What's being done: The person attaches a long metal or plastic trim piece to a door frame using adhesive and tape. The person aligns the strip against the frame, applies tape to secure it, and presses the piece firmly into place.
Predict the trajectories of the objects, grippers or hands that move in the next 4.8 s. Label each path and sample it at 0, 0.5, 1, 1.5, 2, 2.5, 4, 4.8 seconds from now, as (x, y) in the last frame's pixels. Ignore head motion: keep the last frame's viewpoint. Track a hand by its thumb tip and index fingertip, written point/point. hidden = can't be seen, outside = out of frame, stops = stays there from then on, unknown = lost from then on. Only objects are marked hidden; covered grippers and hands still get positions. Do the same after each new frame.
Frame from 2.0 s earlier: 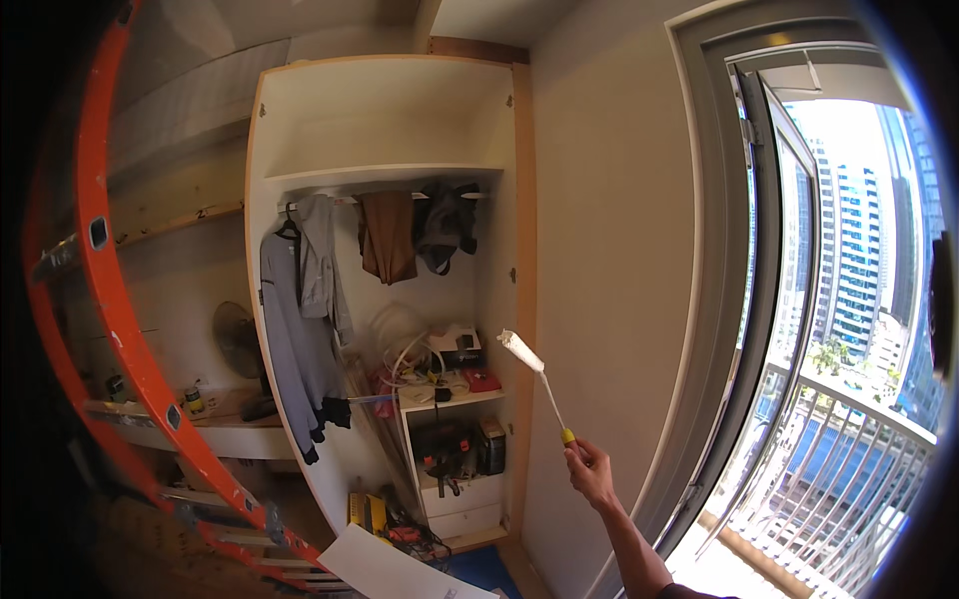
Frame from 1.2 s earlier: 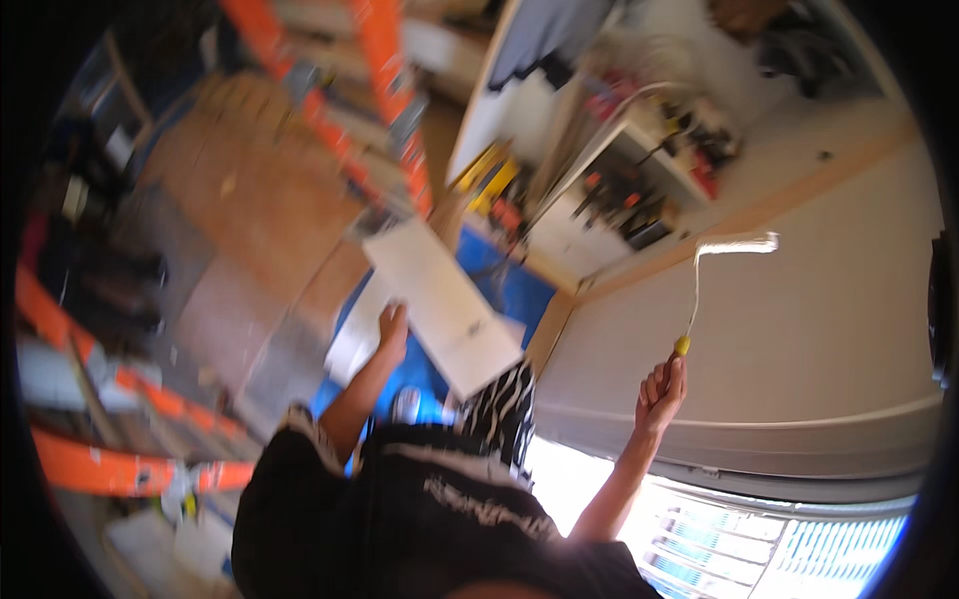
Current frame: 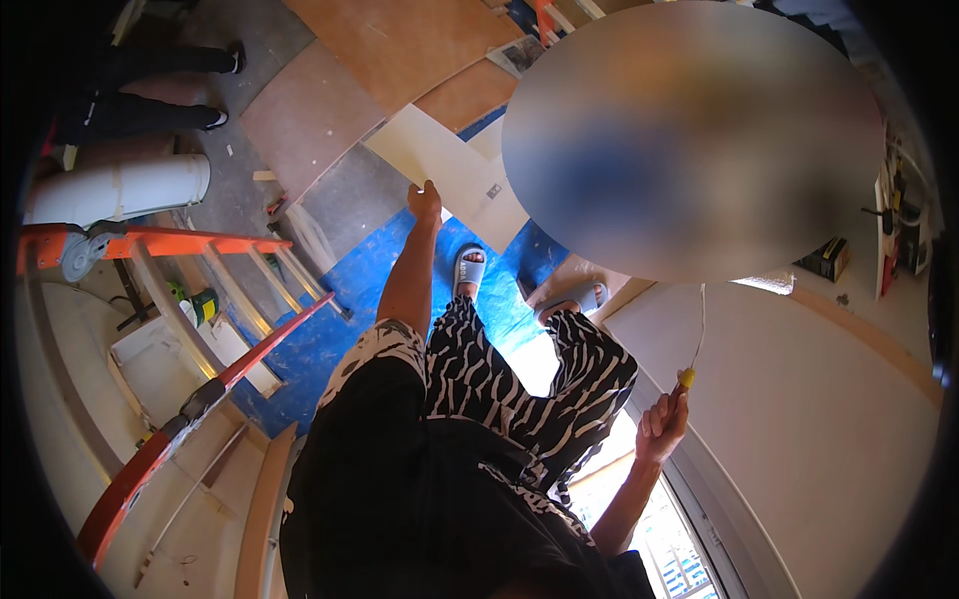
small paint roller with red and yellow handle: (700, 344) (693, 353) (690, 345) (718, 399) (697, 380) (599, 397) (167, 482) (162, 502)
white rectangular panel: (447, 177) (450, 156) (452, 140) stops
left hand: (430, 180)/(425, 182) (425, 157)/(424, 160) (402, 202)/(402, 206) (393, 265)/(393, 264) (389, 345)/(388, 351) (405, 442)/(406, 443) (224, 548)/(222, 545) (181, 531)/(185, 532)
right hand: (685, 397)/(681, 373) (682, 396)/(677, 373) (667, 408)/(662, 392) (685, 441)/(679, 434) (678, 437)/(674, 410) (629, 433)/(610, 419) (184, 487)/(184, 485) (187, 520)/(186, 516)

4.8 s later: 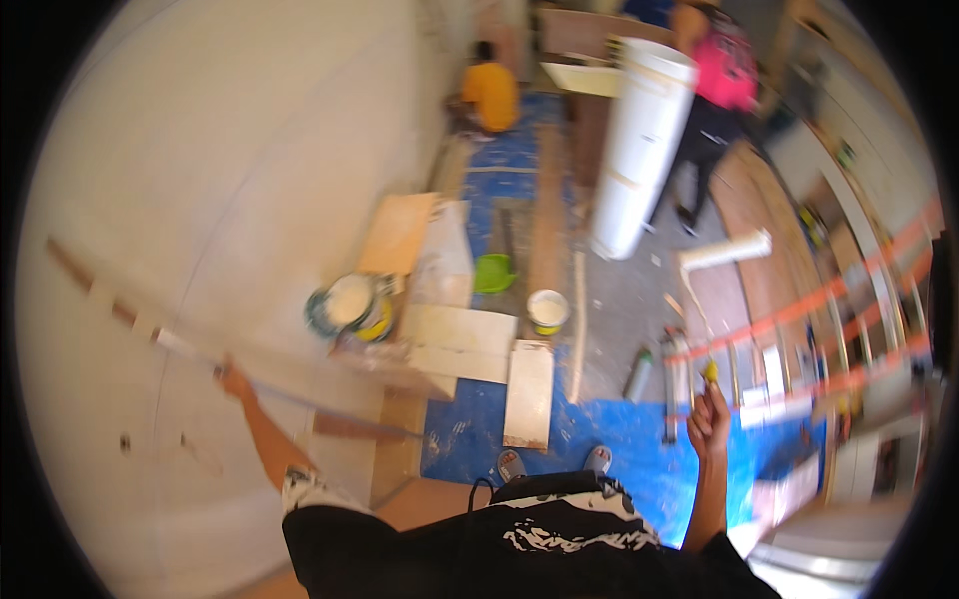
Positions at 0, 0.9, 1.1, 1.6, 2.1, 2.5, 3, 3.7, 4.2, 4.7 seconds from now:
long metal pole with taped wooden tip: (247, 380) (783, 320) (772, 401) (743, 449) (733, 453) (768, 468) (770, 472) (779, 475) (802, 477) (819, 482)
left hand: (222, 355)/(213, 363) (726, 422)/(715, 430) (732, 442)/(714, 453) (709, 450)/(693, 457) (707, 452)/(688, 455) (706, 457)/(688, 460) (706, 464)/(688, 468) (715, 469)/(697, 476) (745, 467)/(722, 484) (769, 478)/(753, 489)

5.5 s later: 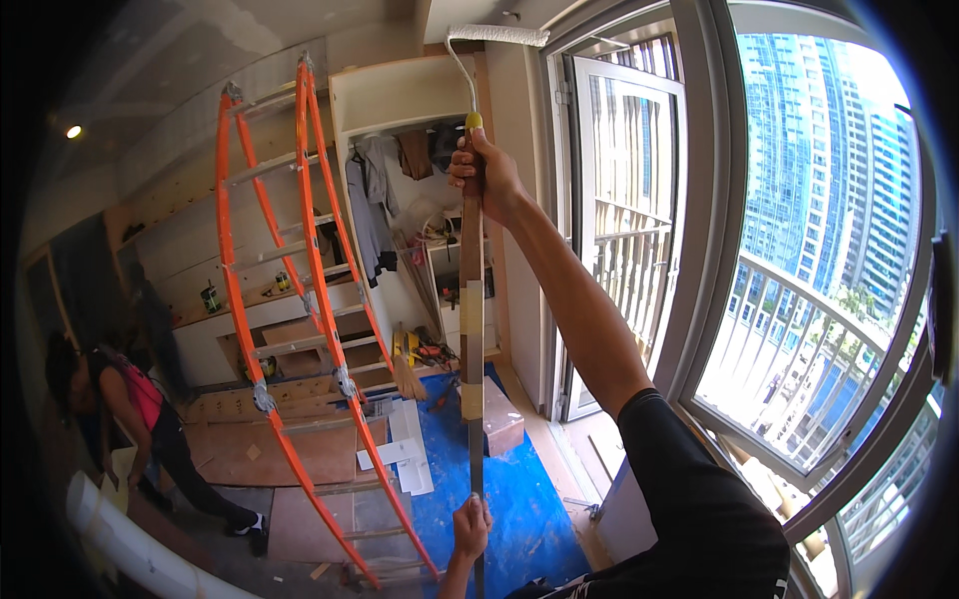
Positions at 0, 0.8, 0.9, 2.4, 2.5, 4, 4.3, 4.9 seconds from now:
small paint roller with red and yellow handle: (474, 102) (459, 128) (457, 128) (511, 73) (512, 72) (472, 86) (467, 82) (475, 74)
long metal pole with taped wooden tip: (475, 427) (470, 431) (471, 431) (554, 310) (558, 305) (506, 183) (505, 171) (514, 169)
left hand: (474, 499)/(487, 514) (464, 471)/(491, 487) (467, 461)/(494, 476) (552, 244)/(552, 256) (555, 233)/(554, 245) (461, 337)/(455, 335) (469, 335)/(463, 332) (485, 291)/(482, 286)
right hand: (477, 127)/(463, 146) (447, 89)/(438, 101) (445, 86)/(435, 100) (574, 475)/(586, 463) (590, 484)/(597, 480) (528, 258)/(528, 244) (529, 242)/(528, 228) (534, 243)/(534, 227)

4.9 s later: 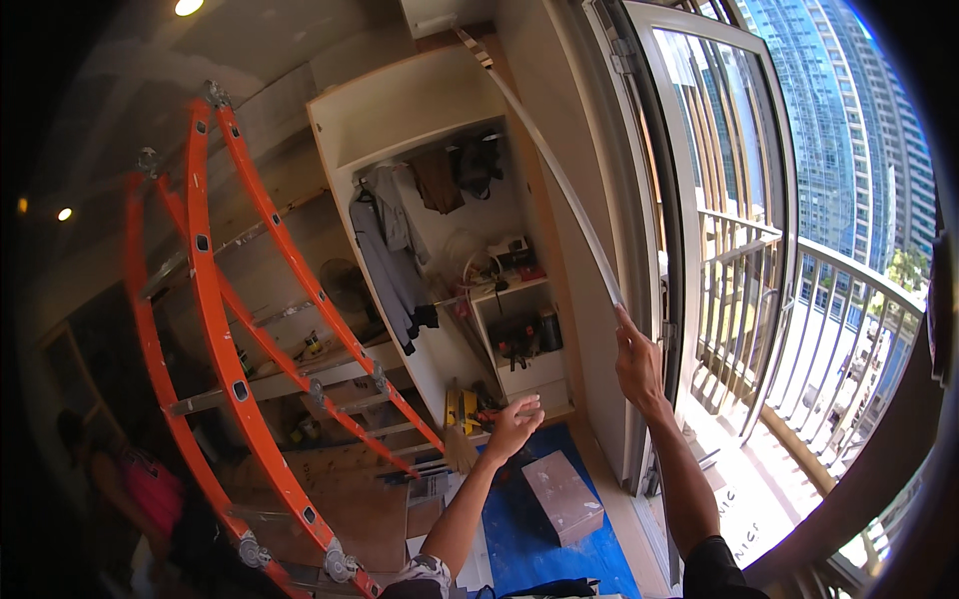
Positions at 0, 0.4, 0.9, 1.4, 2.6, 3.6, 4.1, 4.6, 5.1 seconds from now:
small paint roller with red and yellow handle: (454, 25) outside hidden hidden (507, 323) (530, 435) (564, 441) (546, 443) (511, 410)
long metal pole with taped wooden tip: (569, 195) (598, 225) (636, 443) (605, 505) (595, 477) (564, 493) (583, 492) (577, 494) (564, 485)
left hand: (541, 414)/(537, 399) (613, 225)/(613, 231) (645, 387)/(643, 401) (613, 518)/(610, 516) (608, 477)/(600, 471) (423, 511)/(418, 514) (440, 503)/(436, 495) (412, 489)/(410, 491) (400, 491)/(398, 477)
right hand: (623, 337)/(622, 306) (666, 473)/(676, 436) outside outside (605, 524)/(607, 519) (555, 496)/(566, 498) (571, 501)/(581, 505) (566, 500)/(578, 506) (556, 491)/(563, 497)

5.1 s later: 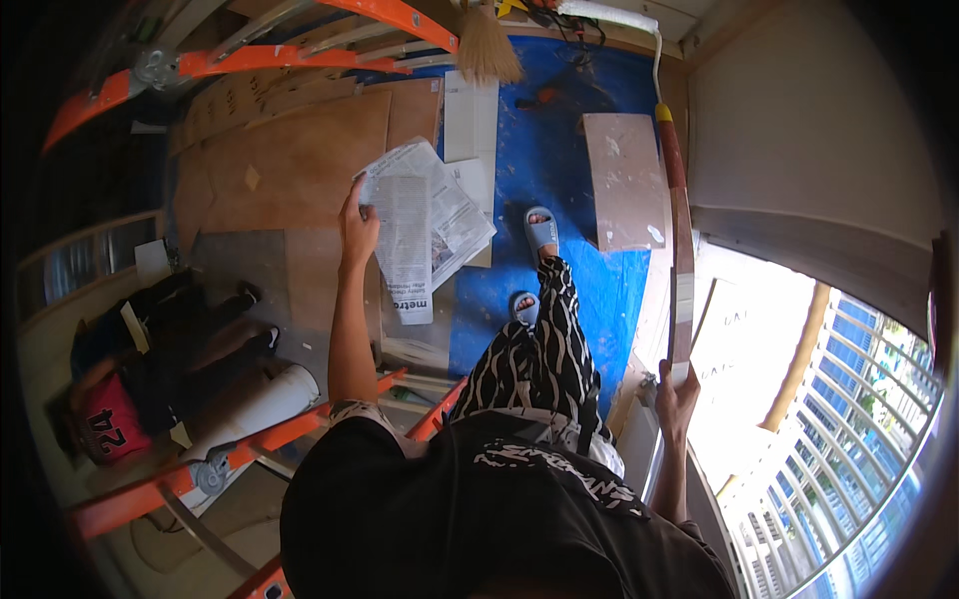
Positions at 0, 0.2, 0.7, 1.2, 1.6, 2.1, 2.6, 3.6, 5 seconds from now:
small paint roller with red and yellow handle: (658, 87) (697, 124) (795, 218) (882, 335) (904, 364) hidden hidden hidden hidden
long metal pole with taped wooden tip: (680, 352) (687, 403) (700, 441) (714, 468) (713, 468) (721, 456) (724, 472) (737, 493) (719, 527)
newspaper: (424, 222) (440, 268) (499, 317) (563, 454) (599, 516) (596, 514) (603, 506) (539, 493) (583, 521)
left hand: (370, 203)/(364, 173) (403, 247)/(403, 217) (472, 312)/(471, 297) (551, 433)/(543, 411) (541, 531)/(554, 510) (493, 517)/(486, 500) (569, 470)/(571, 433) (478, 451)/(501, 404) (571, 499)/(577, 458)
right hand: (666, 362)/(666, 367) (671, 410)/(670, 409) (687, 452)/(685, 447) (697, 484)/(697, 469) (680, 491)/(695, 459) (681, 475)/(695, 459) (677, 492)/(693, 477) (669, 523)/(706, 475) (664, 540)/(702, 520)

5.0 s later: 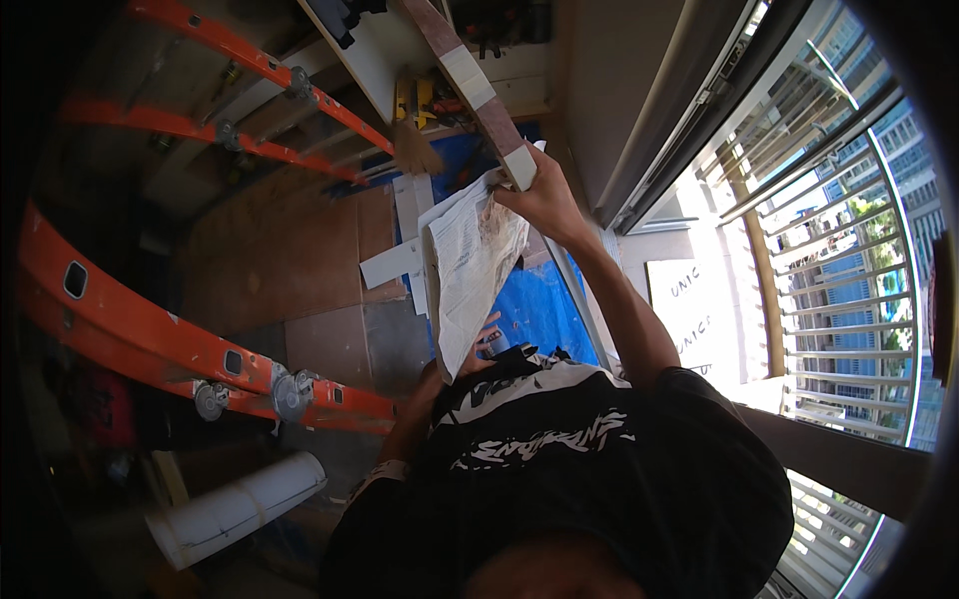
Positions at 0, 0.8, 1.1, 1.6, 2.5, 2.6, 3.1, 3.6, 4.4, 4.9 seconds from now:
long metal pole with taped wooden tip: (511, 150) (533, 122) (534, 119) (520, 123) (538, 112) (537, 109) (543, 108) (538, 94) (592, 190) (603, 205)
newspaper: (474, 262) (483, 252) (454, 264) (436, 237) (427, 190) (426, 157) (453, 178) (466, 222) (615, 278) (608, 265)
left hand: (497, 322)/(491, 293) (389, 306)/(401, 298) (369, 305)/(364, 291) (382, 301)/(365, 299) (403, 235)/(390, 190) (405, 206)/(389, 158) (414, 191)/(408, 158) (447, 217)/(437, 215) (598, 259)/(598, 237) (592, 290)/(593, 252)
right hand: (500, 191)/(501, 158) (509, 158)/(507, 132) (513, 152)/(511, 136) (489, 163)/(502, 134) (497, 150)/(513, 117) (497, 149)/(510, 114) (500, 149)/(515, 117) (501, 111)/(506, 100) (536, 65)/(534, 61) (555, 40)/(555, 29)

